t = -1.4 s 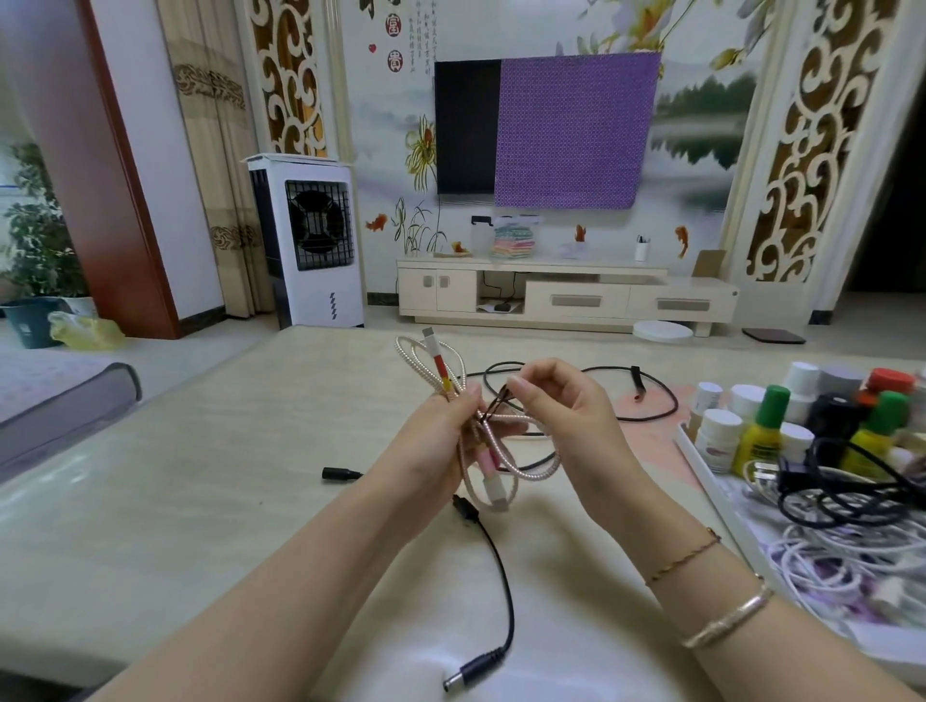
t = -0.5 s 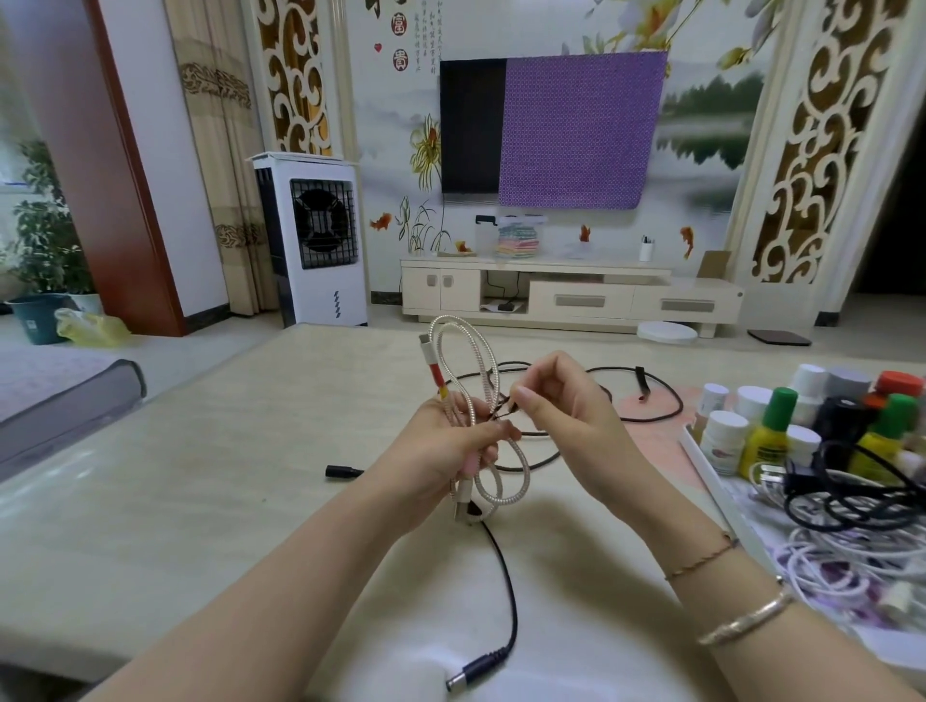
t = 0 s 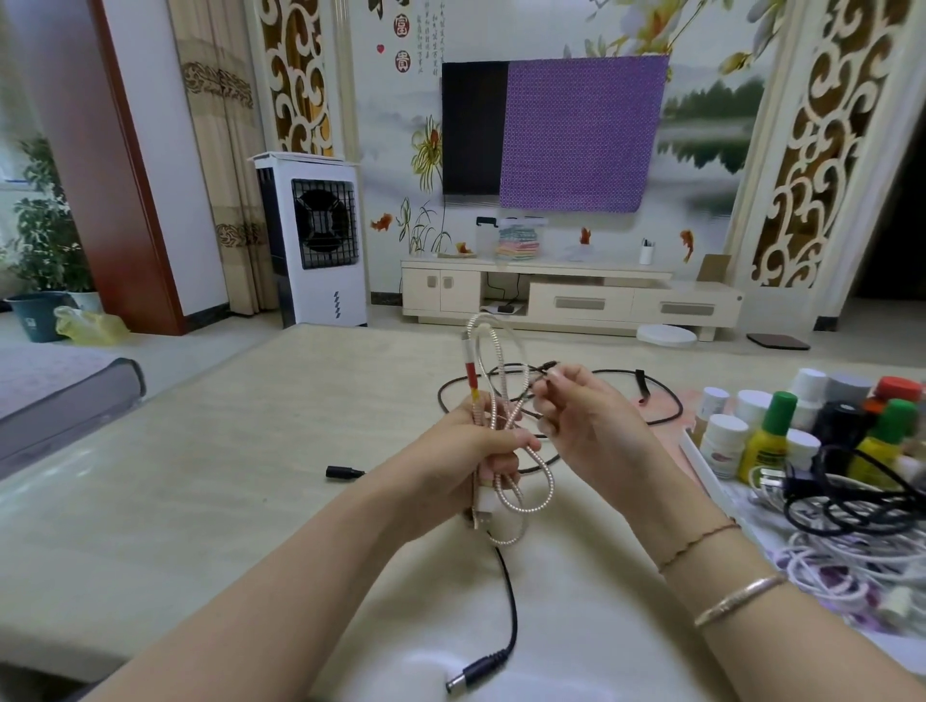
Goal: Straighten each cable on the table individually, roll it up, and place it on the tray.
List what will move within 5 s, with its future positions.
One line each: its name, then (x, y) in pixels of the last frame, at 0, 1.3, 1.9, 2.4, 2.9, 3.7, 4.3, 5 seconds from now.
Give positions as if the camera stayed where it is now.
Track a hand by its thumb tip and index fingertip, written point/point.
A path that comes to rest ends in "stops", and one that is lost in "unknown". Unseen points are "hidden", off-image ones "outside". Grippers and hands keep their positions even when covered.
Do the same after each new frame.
pale braided charging cable: (498, 427) (459, 395) (499, 425) (488, 418) (540, 413) outside outside outside
left hand: (527, 440)/(518, 417) (478, 368)/(472, 406) (482, 427)/(466, 455) (465, 428)/(456, 438) (512, 412)/(502, 419) outside outside outside
right hand: (546, 375)/(554, 377) (522, 383)/(501, 355) (532, 358)/(493, 389) (509, 402)/(503, 396) (555, 389)/(539, 385) outside outside outside

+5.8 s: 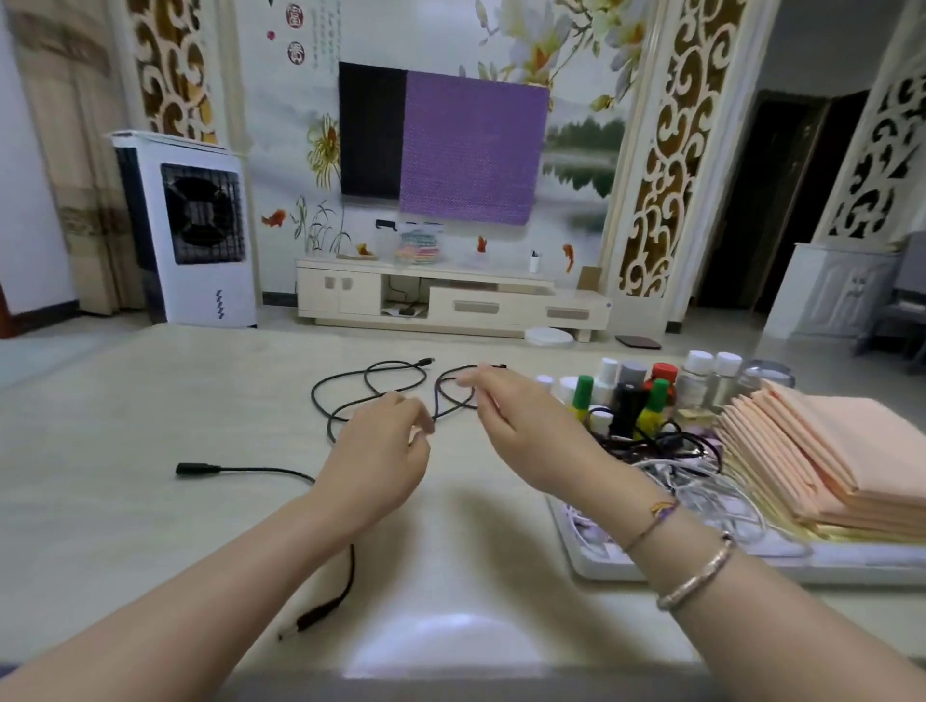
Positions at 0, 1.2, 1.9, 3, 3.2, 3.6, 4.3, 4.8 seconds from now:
pale braided charging cable: (694, 495) (722, 528) (664, 490) (657, 497) (663, 497) (675, 495) (685, 493) (679, 499)
left hand: (418, 432)/(430, 429) (739, 564)/(702, 538) (656, 526)/(628, 532) (630, 539)/(620, 537) (646, 537)/(639, 531) (677, 526)/(677, 458) (693, 495)/(690, 442) (663, 505)/(670, 474)
right hand: (477, 386)/(455, 379) (700, 484)/(715, 492) (725, 513)/(699, 454) (712, 527)/(709, 509) (733, 536)/(704, 465) (708, 507)/(714, 456) (727, 445)/(744, 406) (755, 486)/(719, 448)

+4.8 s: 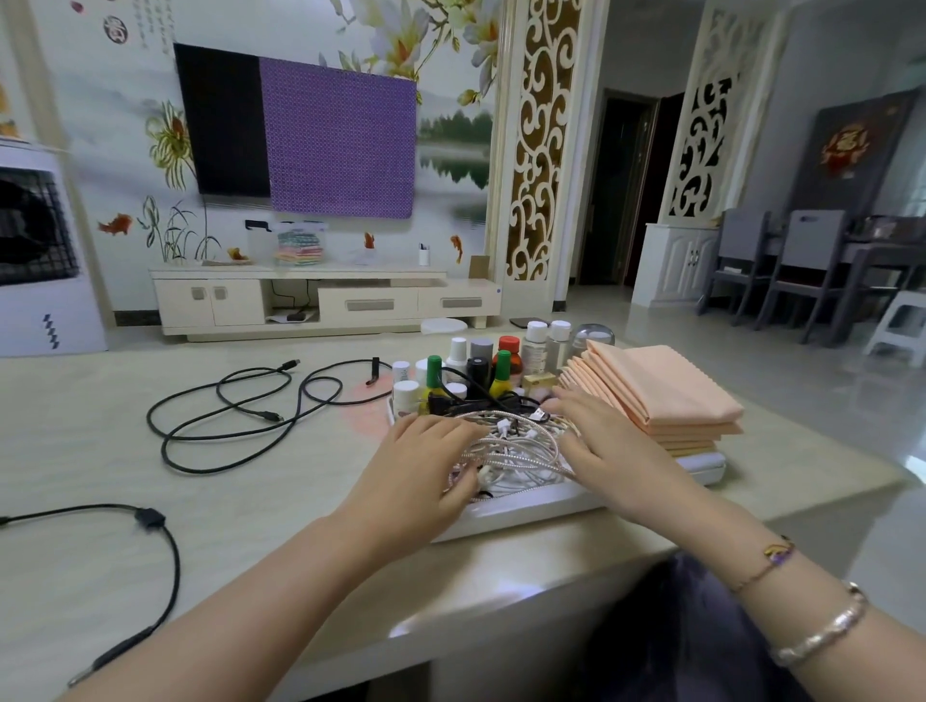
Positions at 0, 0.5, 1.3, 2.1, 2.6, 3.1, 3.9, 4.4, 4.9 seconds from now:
pale braided charging cable: (514, 452) (491, 444) stops
short black adapter cable: (149, 518) (149, 518) (198, 394) (480, 399) (435, 424) stops
long black cable with strap: (260, 411) (260, 411) (260, 411) (260, 411) (260, 411) (223, 408) (190, 422) (167, 409) (192, 379)
left hand: (478, 458)/(493, 431) (201, 438)/(228, 425) (203, 396)/(215, 404) (439, 396)/(436, 386) (310, 386)/(318, 380) (162, 420)/(169, 411) (135, 427)/(137, 416) (101, 402)/(123, 378) (83, 361)/(103, 352)
right hand: (551, 427)/(533, 401) (313, 430)/(294, 418) (246, 409)/(251, 399) (529, 395)/(518, 392) (405, 368)/(390, 368) (259, 406)/(266, 396) (184, 435)/(175, 434) (180, 414)/(161, 434) (256, 393)/(246, 384)

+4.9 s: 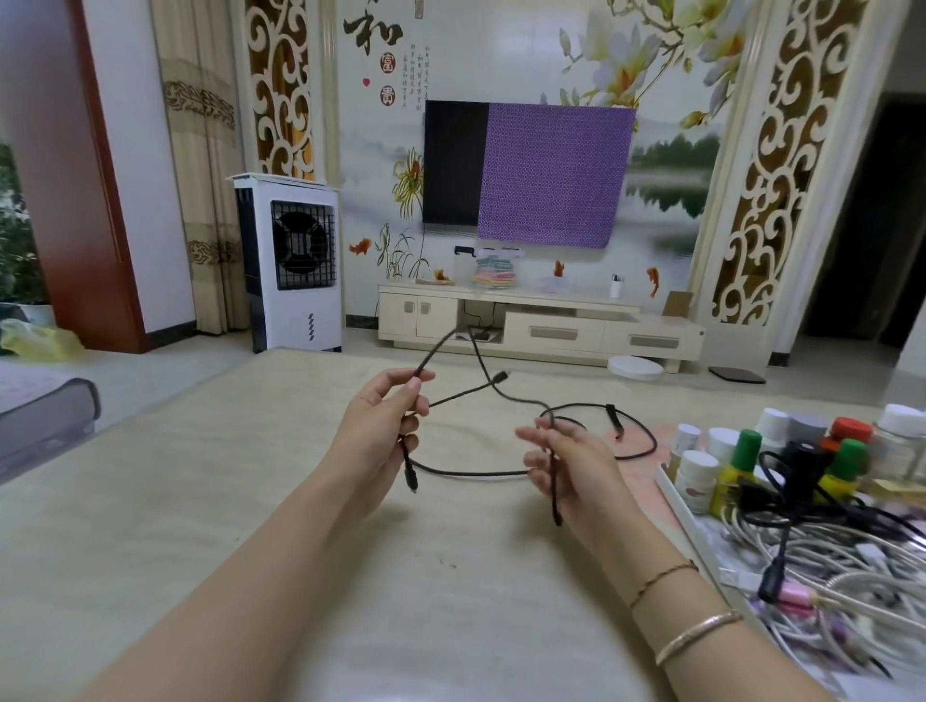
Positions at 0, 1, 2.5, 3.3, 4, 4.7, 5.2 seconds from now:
long black cable with strap: (499, 412) (452, 466) (421, 461) (354, 419) (430, 426) (350, 423) (416, 450)
left hand: (420, 381)/(435, 375) (372, 439)/(393, 457) (440, 455)/(424, 470) (338, 409)/(349, 414) (460, 423)/(454, 440) (354, 381)/(343, 400) (443, 447)/(434, 470)
right hand: (543, 435)/(536, 424) (472, 473)/(534, 495) (441, 508)/(450, 510) (468, 464)/(470, 445) (432, 438)/(439, 482) (496, 462)/(492, 461) (451, 428)/(452, 445)

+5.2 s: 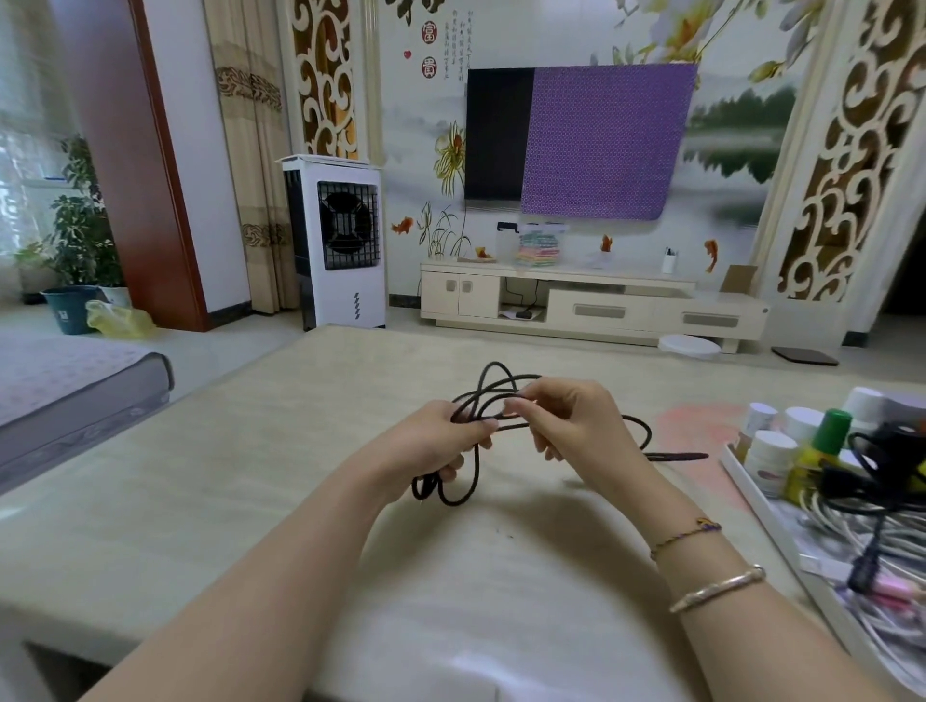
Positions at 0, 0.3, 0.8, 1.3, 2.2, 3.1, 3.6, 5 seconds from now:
long black cable with strap: (470, 423) (425, 378) (472, 401) (403, 380) (456, 405) (491, 415) (432, 378) (406, 374)
left hand: (499, 420)/(490, 443) (430, 358)/(432, 378) (503, 369)/(510, 402) (396, 333)/(407, 353) (462, 417)/(483, 418) (539, 449)/(527, 436) (456, 359)/(462, 375) (449, 363)/(443, 387)
right hand: (508, 401)/(510, 418) (530, 400)/(524, 413) (500, 396)/(506, 402) (501, 474)/(497, 476) (536, 420)/(512, 431) (529, 366)/(525, 372) (529, 375)/(523, 423) (543, 402)/(534, 411)

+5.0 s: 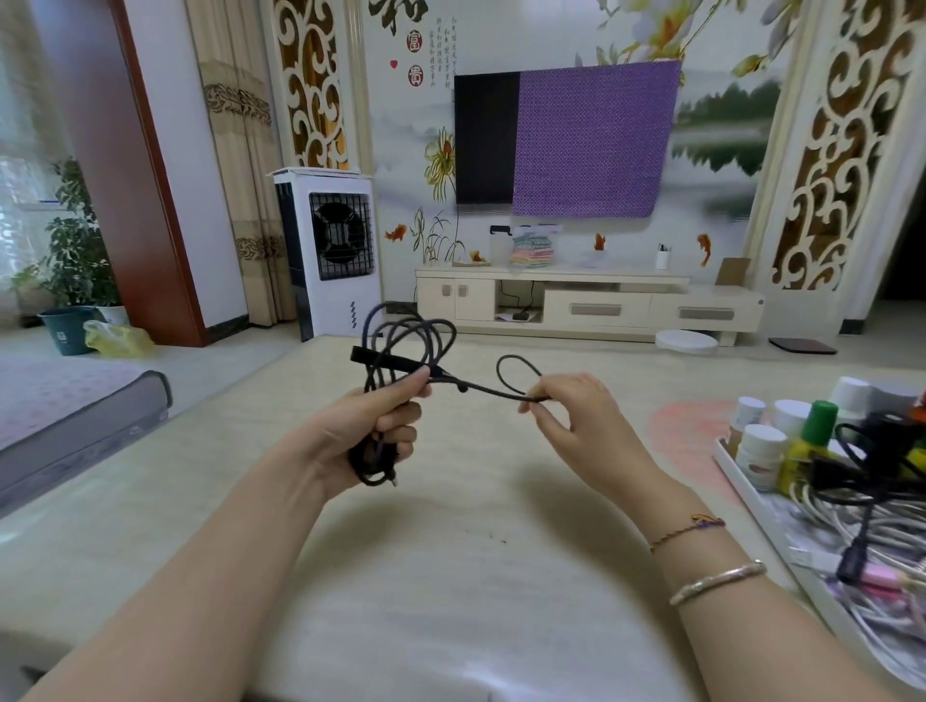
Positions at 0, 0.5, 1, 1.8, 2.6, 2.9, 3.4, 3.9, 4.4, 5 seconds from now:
long black cable with strap: (394, 384) (457, 413) (464, 404) (452, 408) (443, 413) (428, 392) (414, 396) (459, 407) (471, 425) (456, 421)
left hand: (434, 372)/(430, 395) (508, 431)/(489, 440) (494, 390)/(495, 427) (494, 380)/(490, 409) (483, 412)/(487, 422) (462, 383)/(458, 399) (458, 384)/(448, 392) (476, 414)/(473, 418) (458, 429)/(453, 425) (476, 431)/(473, 435)
right hand: (531, 406)/(523, 415) (523, 363)/(523, 375) (543, 358)/(527, 367) (493, 393)/(498, 391) (483, 400)/(485, 413) (486, 389)/(487, 411) (497, 410)/(476, 401) (538, 373)/(524, 366) (471, 407)/(490, 405) (478, 423)/(453, 422)

